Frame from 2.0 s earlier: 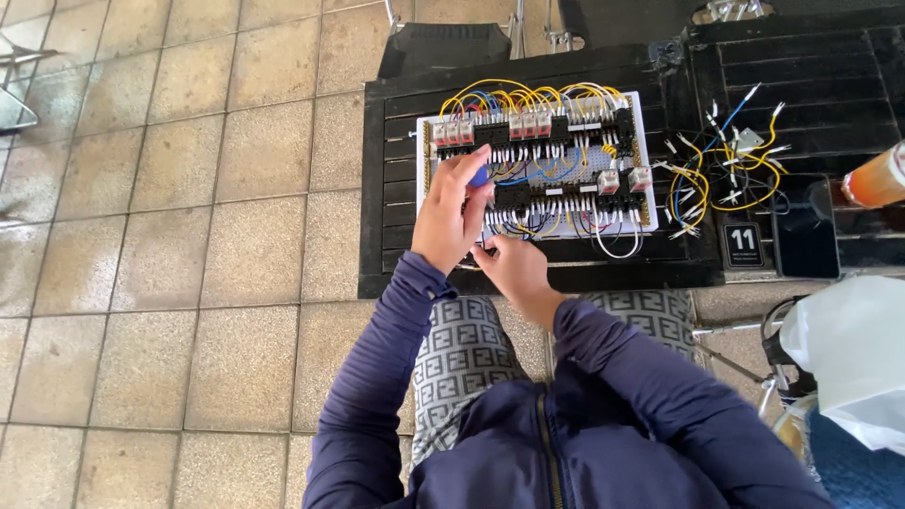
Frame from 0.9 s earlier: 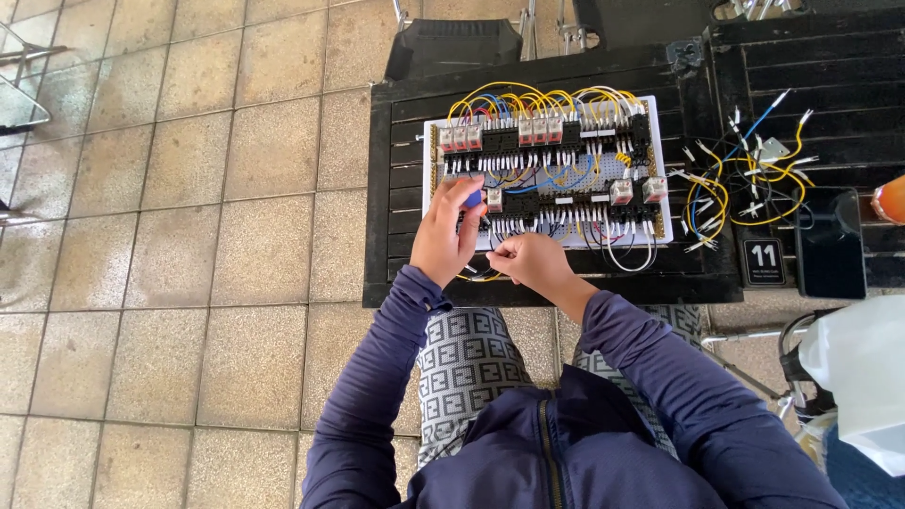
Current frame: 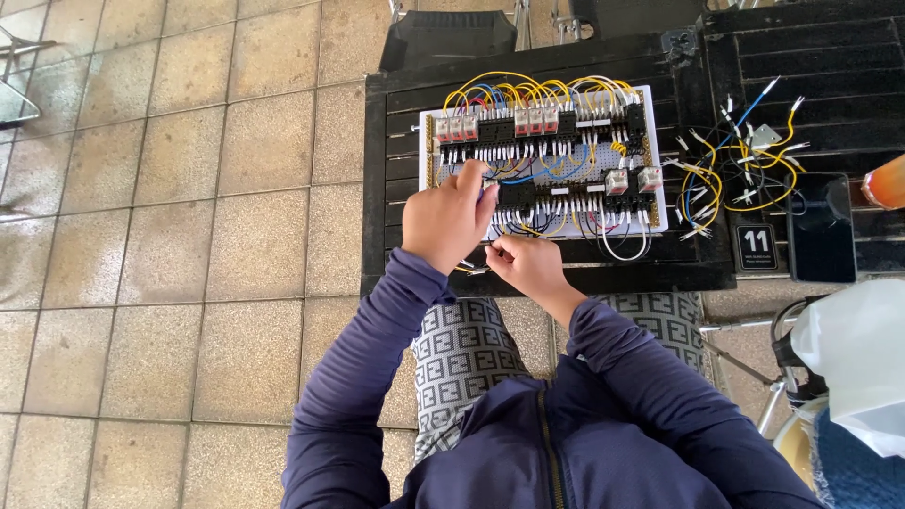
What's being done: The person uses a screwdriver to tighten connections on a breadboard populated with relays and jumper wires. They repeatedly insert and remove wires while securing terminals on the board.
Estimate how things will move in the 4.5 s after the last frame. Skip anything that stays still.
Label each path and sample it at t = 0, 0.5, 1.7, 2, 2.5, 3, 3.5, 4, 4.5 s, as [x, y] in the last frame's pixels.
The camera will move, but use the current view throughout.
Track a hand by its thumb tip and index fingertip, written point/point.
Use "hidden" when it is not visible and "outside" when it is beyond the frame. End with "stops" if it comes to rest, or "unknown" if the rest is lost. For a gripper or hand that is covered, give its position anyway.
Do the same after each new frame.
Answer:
left hand: [493, 192]/[481, 168] [499, 188]/[482, 140] [492, 196]/[487, 171] [489, 199]/[495, 169] [487, 197]/[484, 166] [483, 194]/[493, 163] [479, 199]/[488, 164] stops
right hand: [489, 249]/[497, 256] [507, 257]/[505, 254] [510, 238]/[514, 246] [491, 246]/[506, 250] [500, 230]/[504, 224] [501, 232]/[500, 226] [498, 237]/[498, 232] stops

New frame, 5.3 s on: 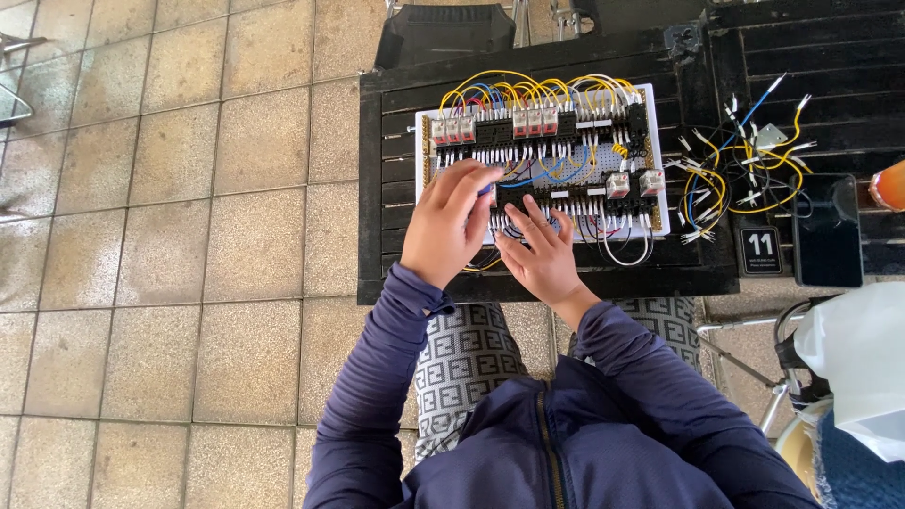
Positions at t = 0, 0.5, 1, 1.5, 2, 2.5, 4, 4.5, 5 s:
left hand: [485, 194]/[500, 169] [488, 193]/[494, 144] [501, 190]/[487, 141] [493, 196]/[479, 155] [478, 196]/[489, 157] [497, 202]/[488, 165] [482, 191]/[490, 156] stops
right hand: [498, 239]/[497, 240] [500, 239]/[499, 244] [502, 261]/[501, 262] [512, 265]/[521, 273] [510, 252]/[509, 250] [491, 242]/[501, 241] [481, 248]/[498, 241] [491, 239]/[497, 241] [493, 239]/[499, 241]

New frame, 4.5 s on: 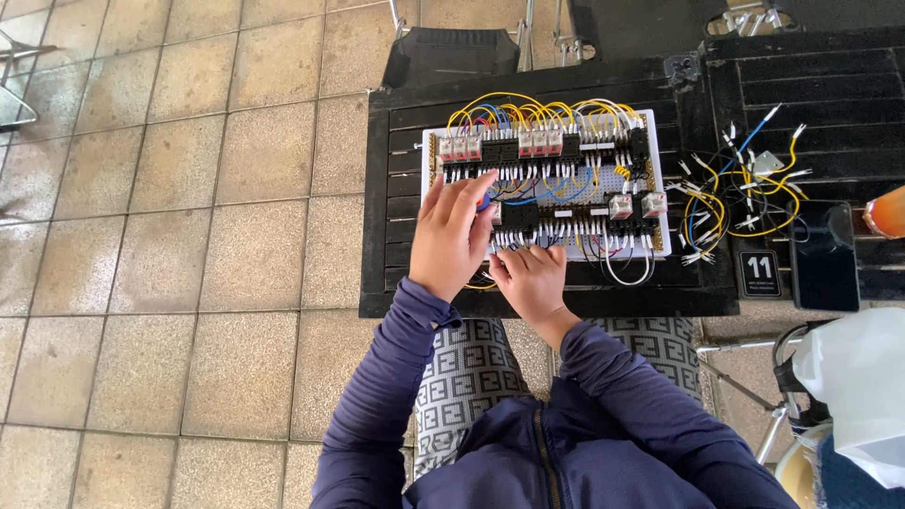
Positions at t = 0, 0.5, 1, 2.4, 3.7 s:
blue and orange screwdriver: [484, 202] [486, 202] [471, 211] hidden [471, 215]
left hand: [494, 208]/[495, 172] [499, 208]/[493, 174] [481, 214]/[471, 185] [507, 221]/[501, 176] [495, 218]/[478, 181]
right hand: [495, 255]/[501, 258] [497, 255]/[503, 258] [496, 257]/[502, 257] [508, 257]/[514, 270] [735, 191]/[735, 191]

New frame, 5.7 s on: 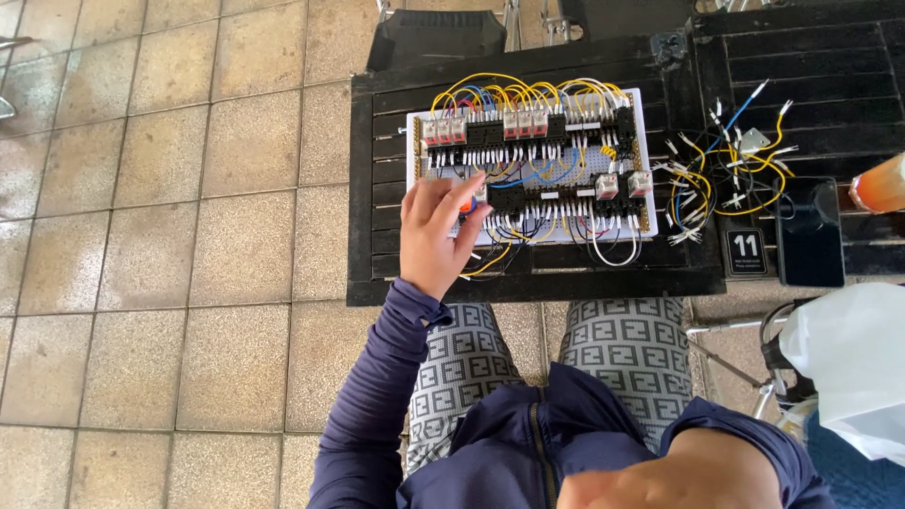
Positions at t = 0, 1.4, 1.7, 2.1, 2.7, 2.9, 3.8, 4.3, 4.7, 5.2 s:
blue and orange screwdriver: [467, 205] [480, 204] [487, 206] [478, 192] [475, 192] [470, 190] hidden hidden hidden hidden
left hand: [486, 210]/[481, 173] [497, 212]/[494, 175] [490, 208]/[503, 174] [487, 200]/[495, 160] [480, 197]/[487, 159] [478, 195]/[483, 156] [494, 177]/[501, 138] [508, 180]/[494, 147] [498, 174]/[490, 155] [504, 174]/[481, 131]
right hand: outside [590, 233]/[631, 187] [585, 226]/[613, 176] [574, 228]/[584, 171] [575, 232]/[571, 171] [516, 233]/[522, 215] [497, 229]/[499, 232] [497, 234]/[498, 236] stops

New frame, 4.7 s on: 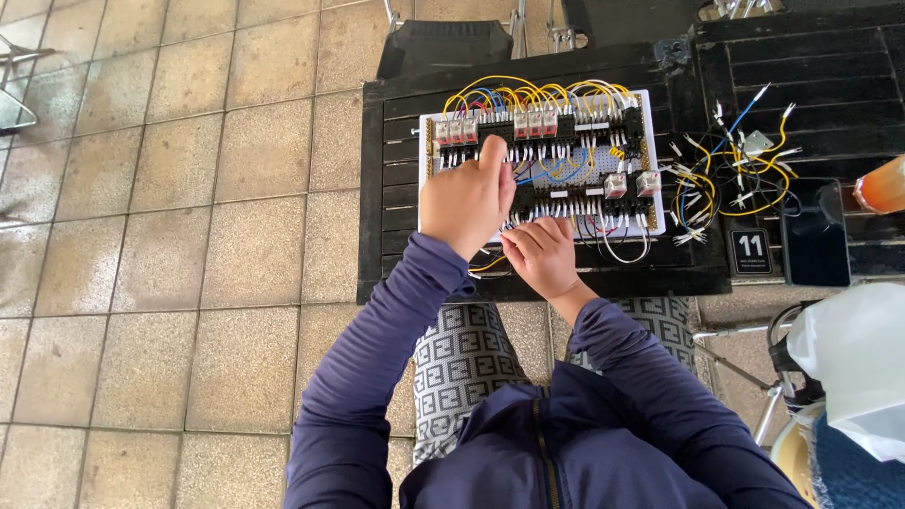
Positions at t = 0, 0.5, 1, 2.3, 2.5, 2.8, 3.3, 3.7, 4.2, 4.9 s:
left hand: [506, 174]/[498, 155] [511, 174]/[489, 132] [510, 171]/[507, 139] [498, 181]/[504, 152] [487, 180]/[503, 150] [500, 184]/[506, 162] [490, 187]/[499, 160] [497, 191]/[502, 161] [492, 189]/[498, 161] [501, 188]/[495, 148]
right hand: [506, 235]/[507, 236] [505, 236]/[507, 237] [502, 257]/[510, 264] [510, 262]/[521, 269] stops

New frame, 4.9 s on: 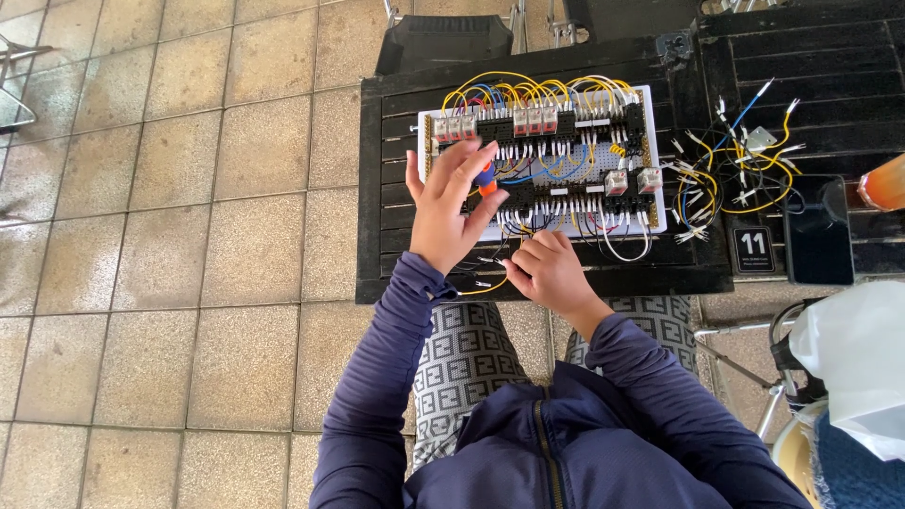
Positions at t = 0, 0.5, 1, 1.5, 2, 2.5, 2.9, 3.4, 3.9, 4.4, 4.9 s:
blue and orange screwdriver: [485, 177] [483, 175] [470, 168] [467, 182] [479, 189] [486, 184] [482, 182] [481, 175] [494, 180] [496, 187] [497, 193]
left hand: [499, 187]/[493, 145] [501, 186]/[493, 152] [490, 171]/[473, 134] [485, 187]/[471, 154] [495, 195]/[489, 164] [488, 188]/[499, 156] [489, 186]/[492, 154] [492, 184]/[490, 151] [497, 183]/[511, 161] [506, 173]/[503, 149] [514, 175]/[501, 129]
right hand: [508, 261]/[520, 268] [508, 261]/[520, 268] [508, 260]/[520, 267] [508, 261]/[520, 267] [508, 261]/[520, 266] [507, 261]/[520, 267] [508, 260]/[519, 266] [512, 256]/[507, 243] [514, 255]/[505, 236] stops

